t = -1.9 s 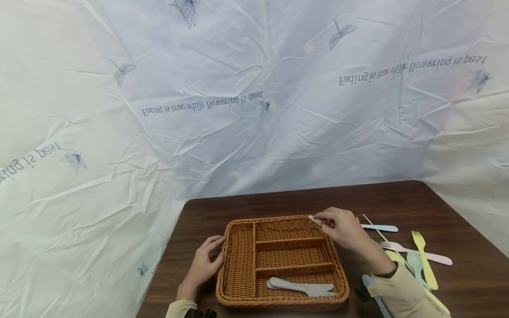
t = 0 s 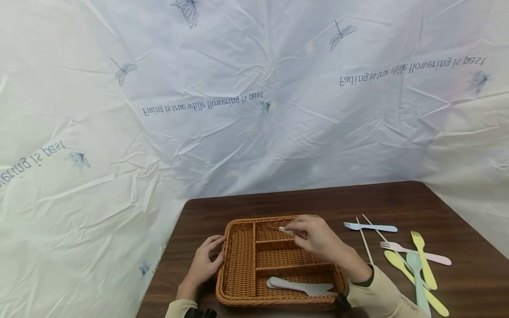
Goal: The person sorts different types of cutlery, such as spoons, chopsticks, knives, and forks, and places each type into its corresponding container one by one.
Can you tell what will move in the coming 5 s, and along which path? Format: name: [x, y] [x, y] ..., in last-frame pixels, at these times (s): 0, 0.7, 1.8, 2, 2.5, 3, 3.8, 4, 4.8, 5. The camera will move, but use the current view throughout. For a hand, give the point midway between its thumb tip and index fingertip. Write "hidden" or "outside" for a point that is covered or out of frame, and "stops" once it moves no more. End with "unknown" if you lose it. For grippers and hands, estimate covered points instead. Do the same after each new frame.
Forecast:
white plastic knife: [289, 232] [284, 240] [299, 294] stops
right hand: [291, 235] [285, 244] [279, 261] [281, 258] [289, 251] [304, 239] [328, 226] [332, 225] [352, 223] [359, 221]

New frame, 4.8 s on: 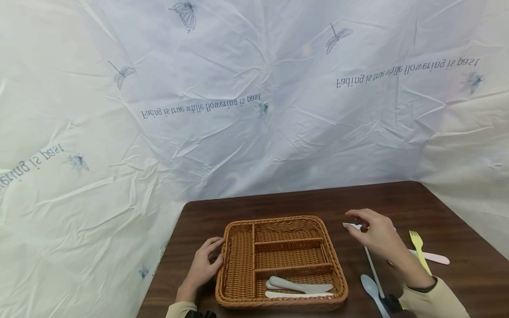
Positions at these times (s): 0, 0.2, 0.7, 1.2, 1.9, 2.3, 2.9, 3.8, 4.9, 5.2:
right hand: [351, 223] [357, 221] [368, 222] [379, 222] [392, 227] [395, 228] [403, 233] [405, 245] stops

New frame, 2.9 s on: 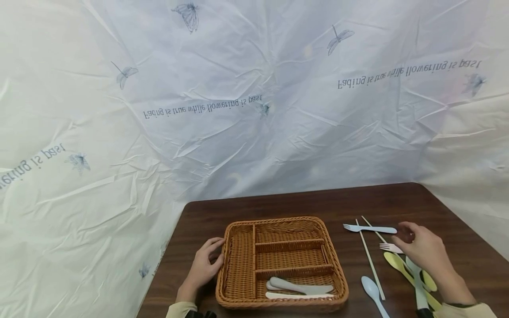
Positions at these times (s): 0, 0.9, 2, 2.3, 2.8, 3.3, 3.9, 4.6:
mint green spoon: [418, 284] [418, 284] [414, 283] [414, 283] [416, 282] [400, 288] [401, 289] [406, 287]
right hand: [404, 234] [406, 246] [408, 252] [407, 249] [403, 246] [390, 259] [385, 265] [386, 271]

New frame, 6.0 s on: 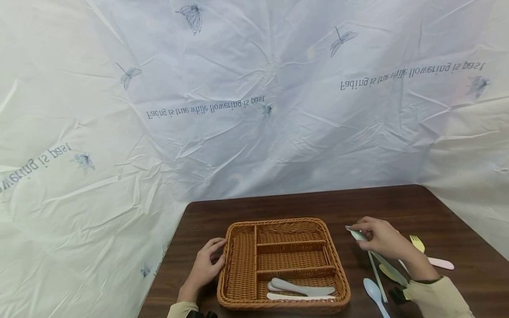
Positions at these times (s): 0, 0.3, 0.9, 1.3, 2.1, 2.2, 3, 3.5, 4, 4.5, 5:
mint green spoon: [379, 257] [370, 251] [351, 242] [341, 237] [317, 235] [315, 235] [304, 236] [299, 237] [296, 240] [289, 264] [289, 264]
right hand: [357, 236] [349, 232] [329, 225] [319, 223] [297, 224] [294, 224] [282, 229] [277, 232] [275, 238] [277, 238] [290, 231]

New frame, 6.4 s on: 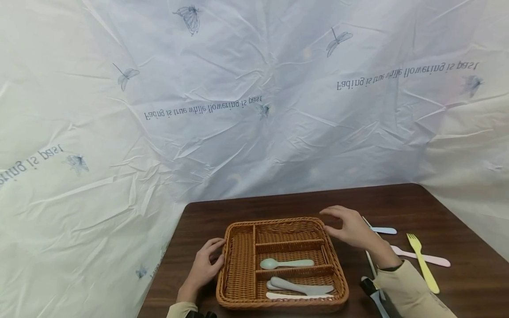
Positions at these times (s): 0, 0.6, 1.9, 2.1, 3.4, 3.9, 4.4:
right hand: [325, 223] [339, 222] [368, 240] [369, 243] [375, 258] [378, 262] [379, 265]

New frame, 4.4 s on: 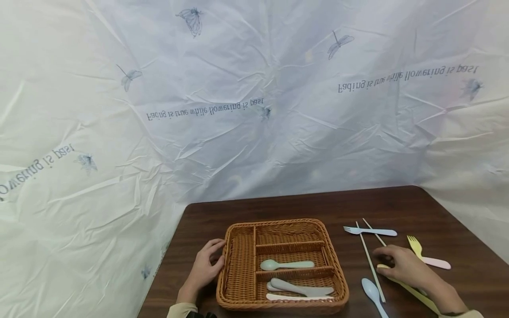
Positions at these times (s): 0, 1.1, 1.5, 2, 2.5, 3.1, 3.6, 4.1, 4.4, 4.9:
yellow spoon: [412, 290] [414, 295] [410, 291] [405, 283] [393, 274] [374, 260] [356, 250] [338, 243] [331, 240] [320, 239]
right hand: [379, 267] [383, 275] [382, 272] [377, 264] [366, 254] [348, 243] [331, 235] [317, 231] [310, 229] [299, 228]

